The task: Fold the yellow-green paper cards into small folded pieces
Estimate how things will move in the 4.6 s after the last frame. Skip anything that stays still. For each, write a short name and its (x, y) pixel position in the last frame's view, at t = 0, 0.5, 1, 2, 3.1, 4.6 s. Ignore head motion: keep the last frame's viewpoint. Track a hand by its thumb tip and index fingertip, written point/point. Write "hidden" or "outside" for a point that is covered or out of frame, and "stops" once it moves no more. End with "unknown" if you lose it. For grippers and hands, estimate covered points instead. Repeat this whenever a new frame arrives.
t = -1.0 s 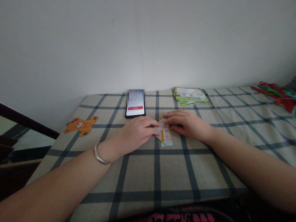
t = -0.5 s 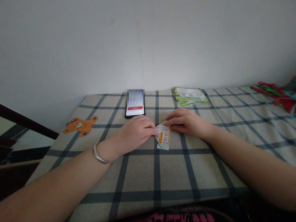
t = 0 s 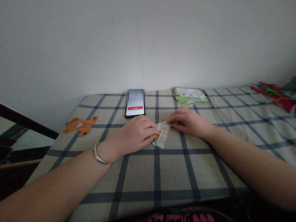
folded yellow-green paper card: (162, 134) (162, 134) (160, 133) (161, 130) (160, 127) (160, 127)
right hand: (172, 126)/(168, 124) (171, 129)/(165, 126) (171, 130)/(166, 126) (172, 133)/(174, 134) (168, 132)/(166, 133) (164, 129)/(164, 129)

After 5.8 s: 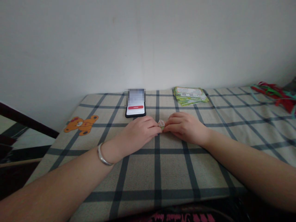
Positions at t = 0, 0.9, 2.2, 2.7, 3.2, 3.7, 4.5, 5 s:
left hand: (158, 133)/(160, 132) (156, 134)/(159, 133) (151, 134)/(153, 138) (146, 133)/(151, 140) (146, 136)/(150, 139) (154, 136)/(151, 134) (155, 134)/(160, 119) (156, 132)/(164, 126)
right hand: (168, 131)/(163, 133) (173, 132)/(169, 134) (184, 129)/(177, 131) (186, 128)/(178, 130) (183, 122)/(179, 124) (172, 128)/(172, 126) (170, 130)/(167, 127) (168, 131)/(165, 128)

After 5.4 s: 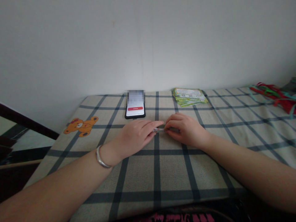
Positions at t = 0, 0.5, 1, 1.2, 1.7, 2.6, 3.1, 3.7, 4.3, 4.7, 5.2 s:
left hand: (154, 132)/(162, 124) (156, 133)/(159, 131) (157, 132)/(156, 134) (156, 131)/(156, 132) (158, 129)/(155, 130) (157, 131)/(156, 131) (158, 133)/(156, 136) (158, 134)/(154, 137) (159, 134)/(153, 139) (158, 134)/(153, 139) (157, 133)/(156, 131)
right hand: (167, 131)/(166, 132) (166, 130)/(166, 130) (168, 129)/(168, 127) (169, 130)/(169, 130) (169, 128)/(165, 125) (165, 128)/(163, 126) (165, 130)/(165, 129) stops

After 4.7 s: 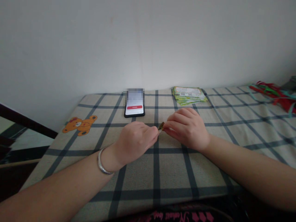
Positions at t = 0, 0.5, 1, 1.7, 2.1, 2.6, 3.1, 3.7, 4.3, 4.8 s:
left hand: (157, 132)/(152, 138) (156, 132)/(155, 130) (157, 131)/(154, 132) (157, 130)/(155, 127) (157, 130)/(157, 127) (158, 129)/(158, 133) (156, 129)/(157, 132) (157, 128)/(157, 130) (157, 129)/(157, 131) (158, 130)/(158, 133)
right hand: (164, 129)/(166, 127) (164, 129)/(165, 128) (164, 128)/(167, 127) (164, 125)/(167, 120) (164, 126)/(163, 128) (165, 132)/(165, 132) (167, 130)/(166, 131) (164, 128)/(165, 130) (162, 131)/(164, 132) (164, 133)/(164, 133)

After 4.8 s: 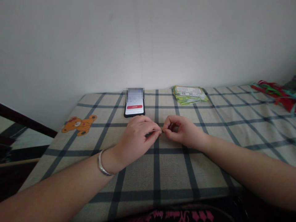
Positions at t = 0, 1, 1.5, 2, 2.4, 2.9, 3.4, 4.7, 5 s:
folded yellow-green paper card: (161, 131) (160, 129) (160, 129) (159, 128) (159, 128) (155, 126) (159, 120) (156, 118) (157, 120)
left hand: (158, 131)/(158, 133) (157, 129)/(157, 133) (157, 128)/(158, 132) (156, 127)/(157, 131) (157, 129)/(158, 131) (156, 128)/(155, 129) (154, 127)/(152, 129) (154, 124)/(158, 118) (151, 124)/(159, 118)
right hand: (164, 133)/(165, 133) (165, 132)/(164, 131) (167, 131)/(164, 130) (164, 129)/(162, 129) (165, 131)/(163, 131) (167, 124)/(167, 125) (172, 116)/(172, 117) (163, 129)/(161, 124) (164, 128)/(163, 126)

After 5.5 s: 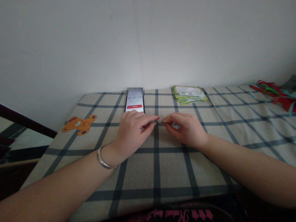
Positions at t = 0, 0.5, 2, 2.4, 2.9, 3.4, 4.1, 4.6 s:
left hand: (154, 123)/(158, 119) (155, 124)/(158, 120) (157, 124)/(154, 123) (157, 124)/(154, 123) (155, 128)/(155, 126) (157, 129)/(156, 131) stops

